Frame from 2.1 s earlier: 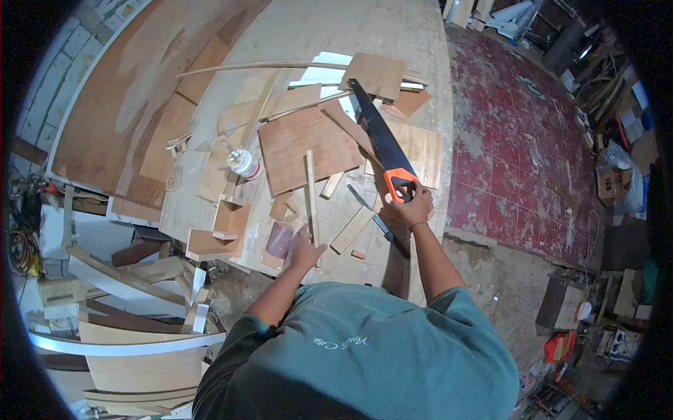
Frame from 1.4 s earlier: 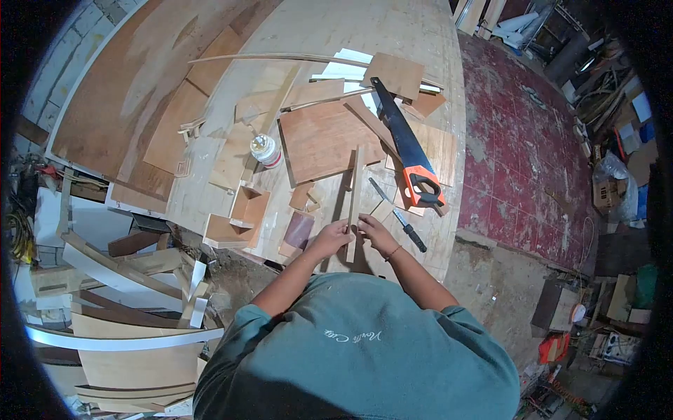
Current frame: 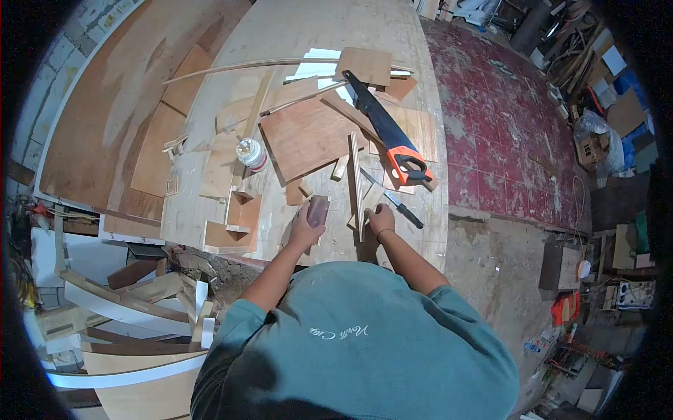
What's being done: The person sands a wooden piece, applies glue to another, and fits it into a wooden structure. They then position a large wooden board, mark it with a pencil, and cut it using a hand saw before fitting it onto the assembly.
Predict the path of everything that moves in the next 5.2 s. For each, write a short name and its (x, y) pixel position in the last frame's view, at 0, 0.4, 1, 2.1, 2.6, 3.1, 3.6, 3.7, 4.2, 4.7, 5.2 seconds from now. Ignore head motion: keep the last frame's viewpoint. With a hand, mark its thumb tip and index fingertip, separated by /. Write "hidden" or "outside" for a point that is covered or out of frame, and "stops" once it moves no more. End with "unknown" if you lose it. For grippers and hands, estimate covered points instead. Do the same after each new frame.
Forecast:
purple sandpaper block: (318, 211) (322, 220) (321, 220) (281, 206) (281, 206) (281, 206) (281, 206) (281, 206) (281, 206) (292, 202) (301, 199)
left hand: (321, 227)/(306, 202) (325, 243)/(311, 212) (321, 248)/(305, 221) (192, 242)/(183, 217) (142, 211)/(141, 198) (147, 206)/(148, 195) (211, 209)/(208, 205) (216, 209)/(205, 201) (221, 204)/(211, 182) (221, 199)/(217, 181) (202, 204)/(201, 198)
right hand: (366, 212)/(378, 209) (360, 205)/(380, 197) (369, 198)/(383, 190) (306, 164)/(306, 168) (312, 152)/(310, 152) (307, 168)/(308, 170) (305, 180)/(325, 172) (301, 184)/(320, 175) (303, 195)/(314, 185) (307, 197)/(315, 189) (312, 211)/(315, 188)

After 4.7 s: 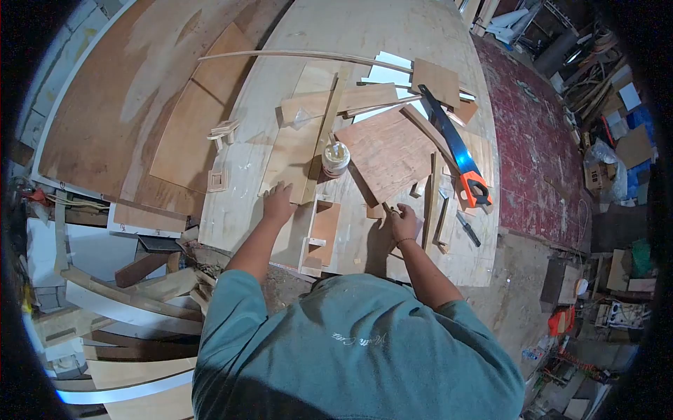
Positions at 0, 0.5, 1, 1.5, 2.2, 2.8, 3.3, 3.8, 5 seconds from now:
purple sandpaper block: (409, 225) (406, 220) (413, 224) (425, 224) (426, 214) stops
small reddish plywood rectangle: (399, 248) (399, 248) (399, 248) (399, 248) (412, 235) (406, 232) (362, 235) (334, 238) (332, 229)
left hand: (294, 205)/(290, 184) (280, 212)/(272, 203) (246, 209)/(243, 201) (361, 256)/(351, 238) (404, 260)/(398, 231) (400, 255)/(392, 236) (356, 260)/(358, 257) (345, 279)/(346, 281) (329, 281)/(333, 281)
right hand: (393, 212)/(399, 204) (400, 228)/(406, 206) (407, 241)/(419, 206) (412, 237)/(431, 208) (453, 225)/(465, 215) (416, 238)/(412, 227) (360, 246)/(360, 230) (328, 230)/(333, 220) (323, 230)/(330, 220)

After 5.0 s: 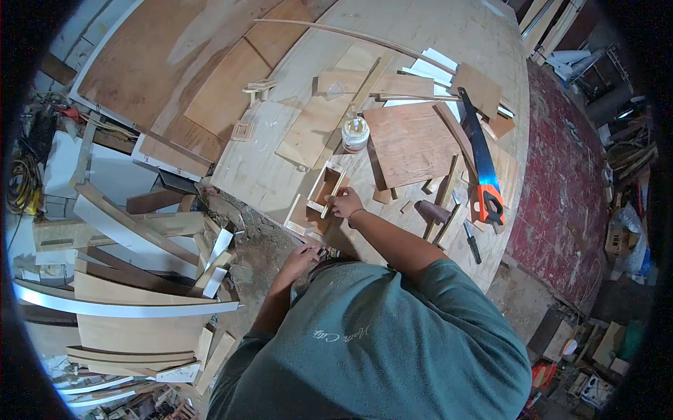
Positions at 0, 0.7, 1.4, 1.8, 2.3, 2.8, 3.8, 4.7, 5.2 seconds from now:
small reddish plywood rectangle: (334, 199) (379, 213) (399, 227) stops
small wooden box assembly: (316, 203) (316, 203) (317, 202) (311, 213) (308, 218) (295, 217) (277, 196) (289, 184) (289, 184)
left hand: (316, 248)/(320, 249) (321, 241)/(309, 238) (322, 238)/(301, 224) (319, 245)/(299, 235) (320, 249)/(300, 239) (309, 246)/(295, 239) (303, 236)/(293, 227) (341, 232)/(339, 234) (344, 230)/(338, 230)
right hand: (325, 198)/(336, 191) (388, 214)/(390, 216) (409, 230)/(414, 225) (408, 229)/(413, 224) (399, 222)/(407, 214) (318, 212)/(317, 201) (341, 195)/(338, 187) (416, 152)/(419, 147) (407, 99)/(408, 82)

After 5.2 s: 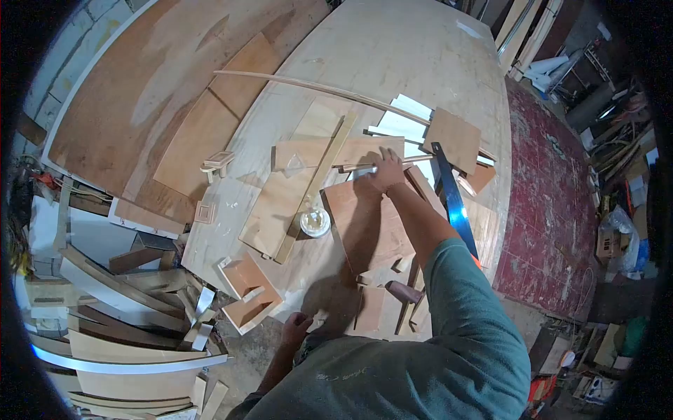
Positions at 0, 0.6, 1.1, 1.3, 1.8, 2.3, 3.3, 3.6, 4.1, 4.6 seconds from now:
large reddish square plywood board: (368, 223) (368, 223) (368, 223) (376, 218) (389, 227) (396, 257) (328, 142) (329, 147) (319, 131) (315, 135)
large white-faced plywood board: (404, 124) (404, 124) (404, 124) (404, 124) (404, 124) (404, 124) (404, 124) (384, 177) stops
left hand: (311, 320)/(307, 318) (325, 302)/(320, 299) (328, 292)/(322, 284) (348, 271)/(343, 265) (380, 275)/(379, 265) (384, 300)/(383, 280) (313, 170)/(314, 169) (318, 164)/(318, 164) (306, 143)/(308, 145) (297, 149)/(298, 154)
right hand: (371, 174)/(373, 153) (323, 183)/(316, 178) (383, 213)/(386, 194) (430, 225)/(440, 213) (429, 274)/(441, 262) (431, 279)/(439, 268) (401, 225)/(421, 216) (399, 221)/(418, 217) (407, 220)/(420, 222) (412, 217)/(412, 218)

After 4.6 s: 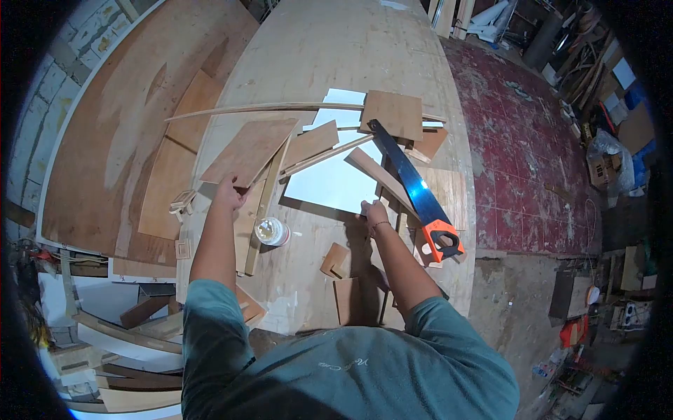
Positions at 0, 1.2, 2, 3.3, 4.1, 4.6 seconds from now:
hand saw with orange handle: (415, 189) (415, 189) (420, 189) (404, 231) (417, 200) (424, 207)
large white-faced plywood board: (332, 170) (333, 178) (331, 179) (331, 179) (326, 173) (314, 186)
flat brown wooden slat: (383, 180) (383, 180) (400, 193) (419, 205) (423, 192) (425, 201)
left hand: (237, 171)/(240, 175) (332, 220)/(340, 222) (339, 214)/(342, 217) (350, 214)/(355, 213) (346, 212)/(348, 211) (309, 239)/(313, 231)
right hand: (362, 201)/(363, 202) (358, 218)/(357, 216) (445, 247)/(453, 240) (439, 293)/(445, 288) (434, 245)/(441, 244) (432, 243)/(438, 246)

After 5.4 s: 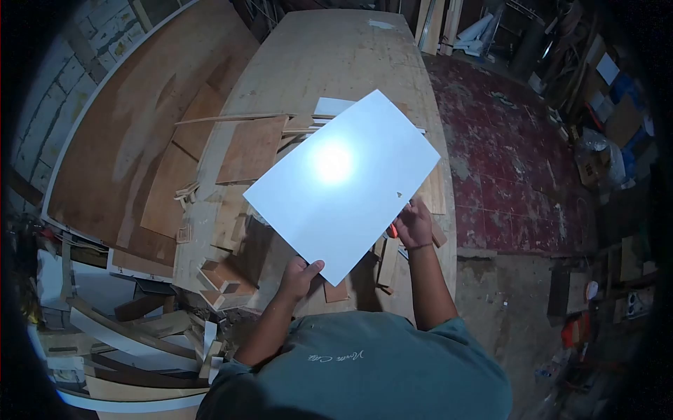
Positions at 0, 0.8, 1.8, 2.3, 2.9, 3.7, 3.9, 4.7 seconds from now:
large white-faced plywood board: (342, 184) (334, 225) (347, 241) (264, 248) (238, 269) (241, 259) (232, 262) (338, 202)
left hand: (318, 258)/(324, 252) (315, 302)/(314, 289) (321, 317)/(335, 294) (197, 324)/(194, 315) (203, 307)/(211, 302) (183, 309)/(185, 303) (178, 249)/(172, 242) (240, 197)/(251, 194)
right hand: (427, 196)/(404, 185) (365, 216)/(359, 216) (381, 234)/(373, 219) (309, 254)/(292, 226) (250, 269)/(236, 256) (260, 253)/(245, 239) (258, 264)/(250, 251) (436, 270)/(414, 238)

